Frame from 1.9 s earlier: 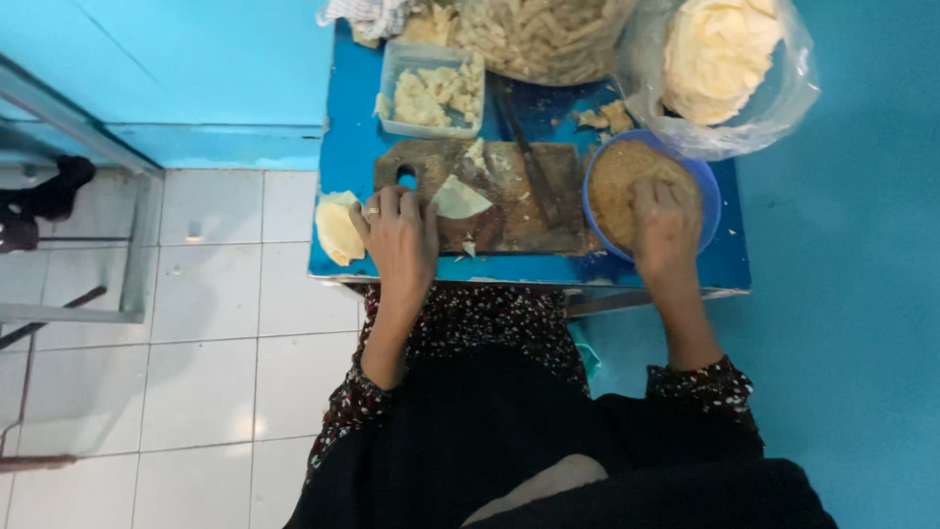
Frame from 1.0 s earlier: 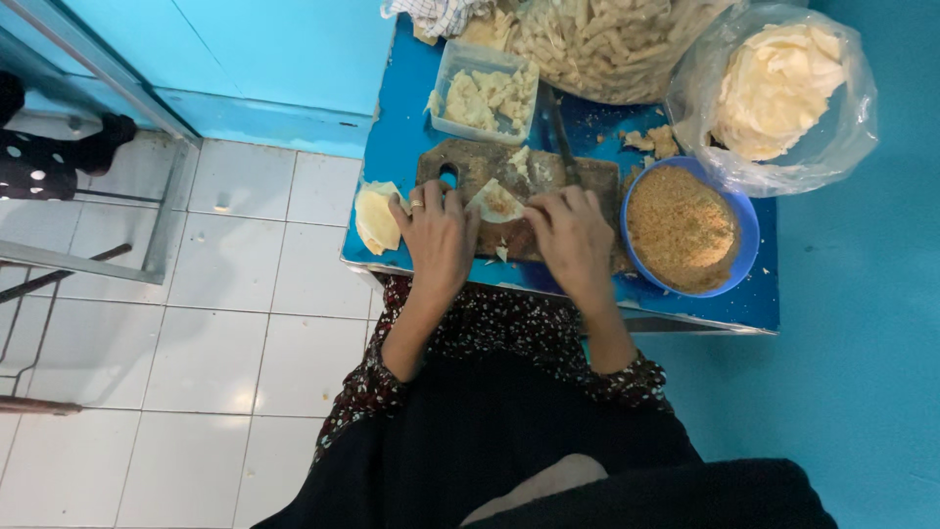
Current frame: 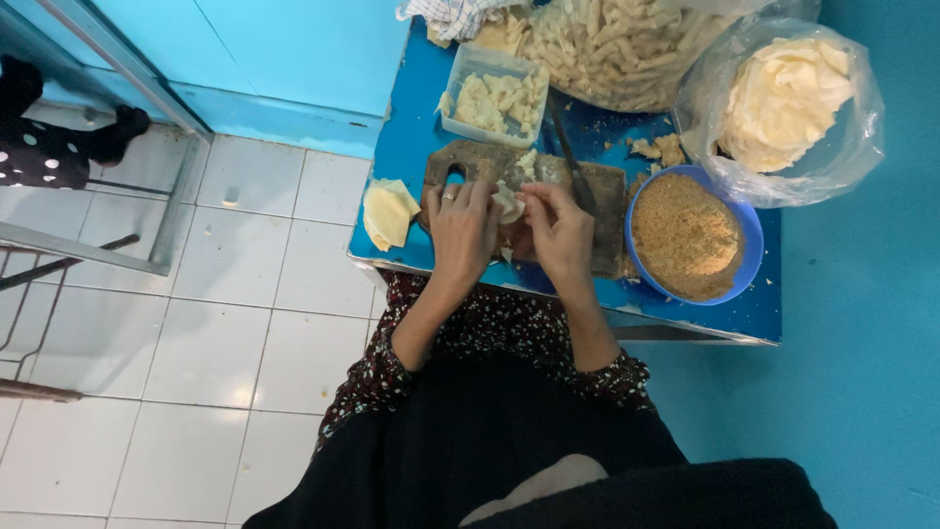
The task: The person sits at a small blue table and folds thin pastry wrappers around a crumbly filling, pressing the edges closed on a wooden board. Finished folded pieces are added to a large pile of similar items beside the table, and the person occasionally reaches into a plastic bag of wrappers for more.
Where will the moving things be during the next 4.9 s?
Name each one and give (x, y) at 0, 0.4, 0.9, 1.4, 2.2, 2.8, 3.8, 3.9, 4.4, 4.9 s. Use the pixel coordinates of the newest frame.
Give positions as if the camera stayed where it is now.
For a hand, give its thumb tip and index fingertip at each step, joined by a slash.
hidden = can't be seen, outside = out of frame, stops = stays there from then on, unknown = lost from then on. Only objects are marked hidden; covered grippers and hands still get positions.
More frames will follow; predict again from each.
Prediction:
left hand: (498, 206)/(492, 192) (487, 207)/(484, 201) (483, 213)/(485, 195) (487, 192)/(482, 171) (486, 207)/(482, 195) (486, 212)/(488, 200) (414, 201)/(404, 184) (402, 202)/(392, 189) (394, 202)/(373, 178) (390, 199)/(379, 188)
right hand: (529, 196)/(525, 183) (511, 208)/(509, 197) (508, 214)/(508, 202) (503, 196)/(510, 192) (506, 211)/(511, 204) (511, 211)/(515, 205) (509, 192)/(505, 185) (509, 206)/(499, 195) (648, 82)/(647, 61) unknown

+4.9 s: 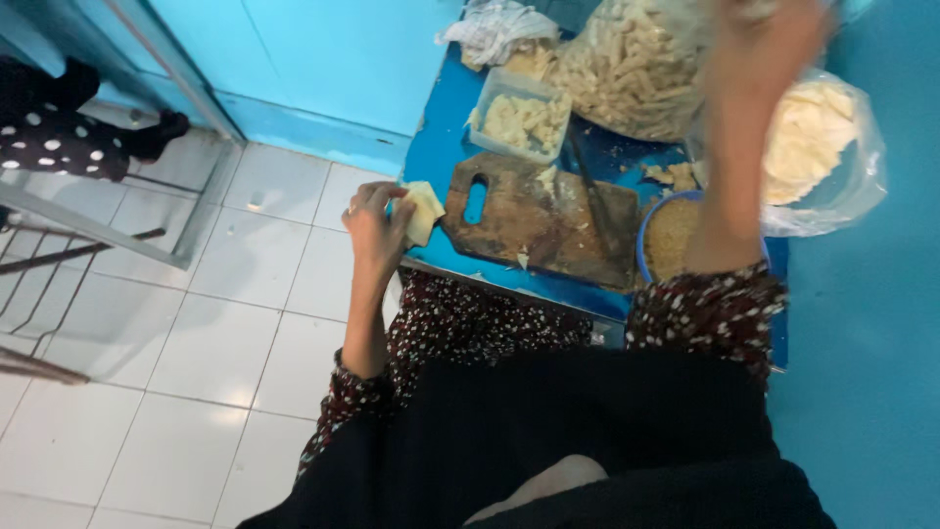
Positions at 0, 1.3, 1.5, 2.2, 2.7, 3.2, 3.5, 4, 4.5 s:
thin pastry wrapper: hidden (582, 216) (563, 209) (524, 234) (521, 230) (466, 215) (520, 241) (524, 232) (529, 232)
thin pastry wrapper: hidden hidden hidden hidden (536, 221) (515, 223) (522, 216) (522, 216) hidden
left hand: (411, 206)/(402, 195) (414, 209)/(404, 189) (483, 220)/(477, 199) (507, 231)/(512, 227) (493, 224)/(497, 226) (444, 213)/(448, 213) (500, 235)/(497, 239) (515, 231)/(513, 222) (515, 249)/(521, 231)

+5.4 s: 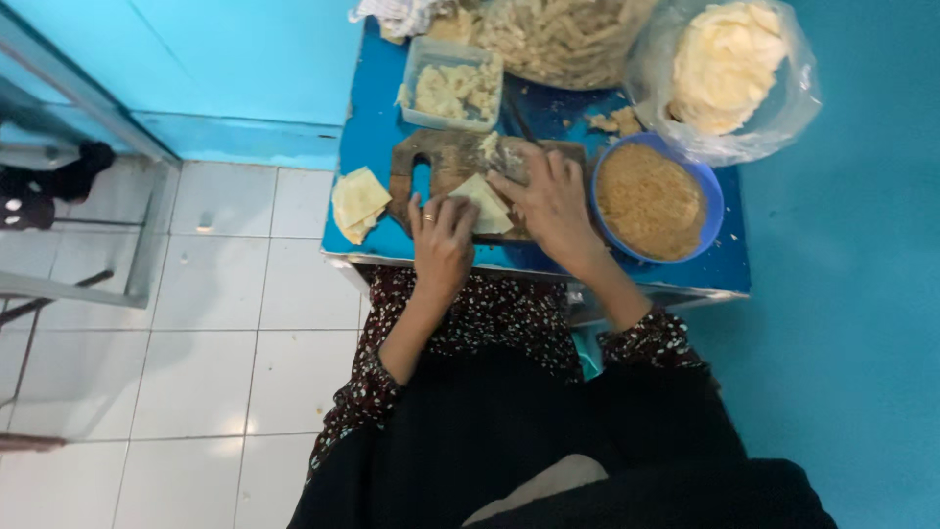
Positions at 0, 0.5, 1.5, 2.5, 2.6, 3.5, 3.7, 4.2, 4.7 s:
dark kitchen knife: (523, 129) (538, 141) (812, 303) (722, 239) stops
left hand: (464, 227)/(473, 205) (459, 218)/(467, 199) (447, 220)/(455, 204) (432, 219)/(428, 209) (431, 220)/(428, 211) (447, 229)/(437, 223) (453, 225)/(440, 217) (458, 225)/(452, 225) (472, 221)/(472, 213)
right hand: (525, 196)/(495, 168) (544, 186)/(550, 144) (842, 346)/(866, 329) (739, 243)/(771, 218) (741, 246)/(773, 221) (669, 218)/(693, 194) (640, 197)/(667, 170) (490, 219)/(487, 192) (503, 224)/(511, 217)

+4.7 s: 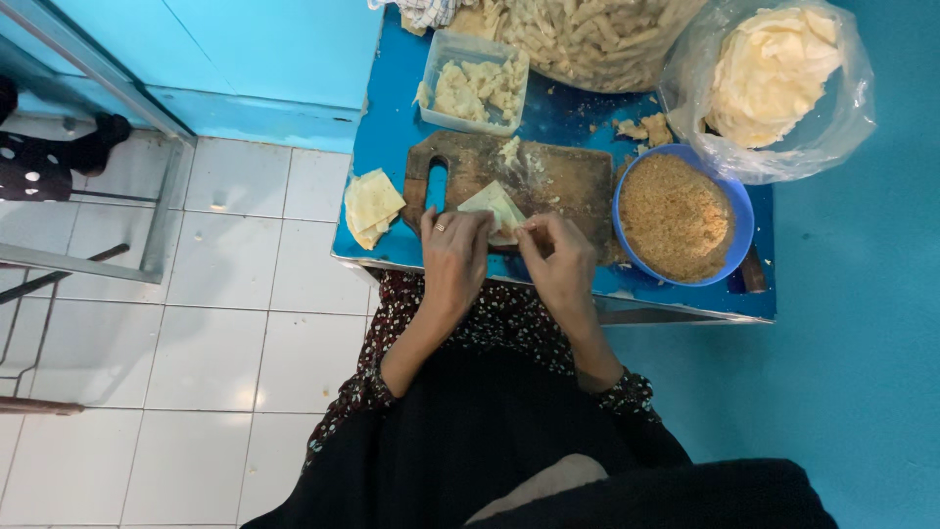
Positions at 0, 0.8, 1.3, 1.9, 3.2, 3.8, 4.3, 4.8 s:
thin pastry wrapper: (493, 212) (494, 211) (497, 206) (498, 203) (502, 197) (492, 191) hidden hidden
clear plastic bag of pastry rolls: (595, 40) (595, 40) (595, 40) (595, 40) (595, 40) (595, 40) (595, 40) outside
left hand: (487, 226)/(487, 217) (479, 237)/(481, 227) (488, 226)/(482, 217) (489, 221)/(486, 218) (488, 204)/(489, 194) (485, 214)/(476, 204) (494, 146)/(482, 118) outside
right hand: (519, 231)/(528, 224) (511, 248)/(505, 226) (506, 224)/(512, 218) (508, 225)/(509, 213) (504, 207)/(512, 195) (498, 197)/(508, 182) (704, 45)/(719, 32) outside

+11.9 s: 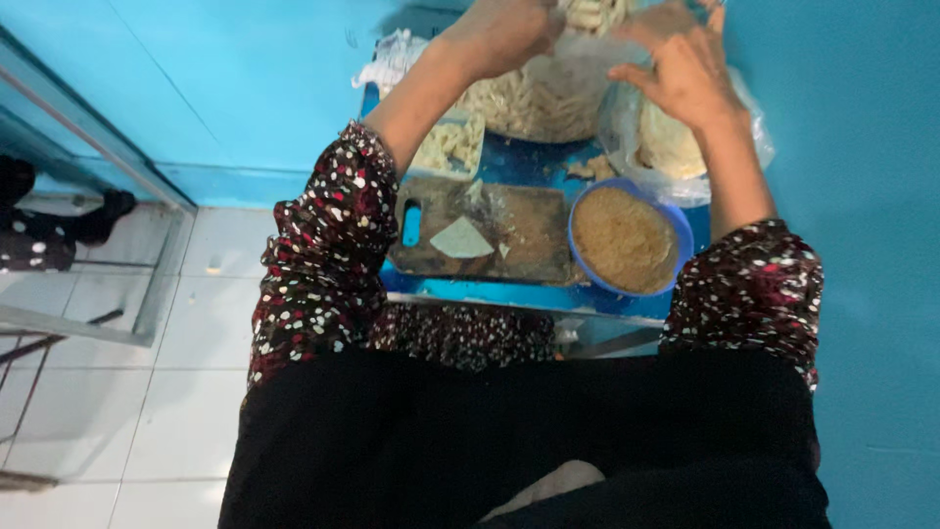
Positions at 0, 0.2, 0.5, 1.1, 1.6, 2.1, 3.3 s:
left hand: (551, 56)/(549, 33) (500, 114)/(508, 70) (428, 244)/(420, 228) (445, 240)/(436, 243) (440, 246)/(428, 248) (452, 246)/(443, 238) (461, 245)/(452, 233)
right hand: (614, 73)/(622, 43) (629, 127)/(635, 86) (546, 237)/(539, 221) (495, 212)/(475, 204) (508, 258)/(483, 241) (594, 248)/(582, 219) (482, 254)/(493, 245)

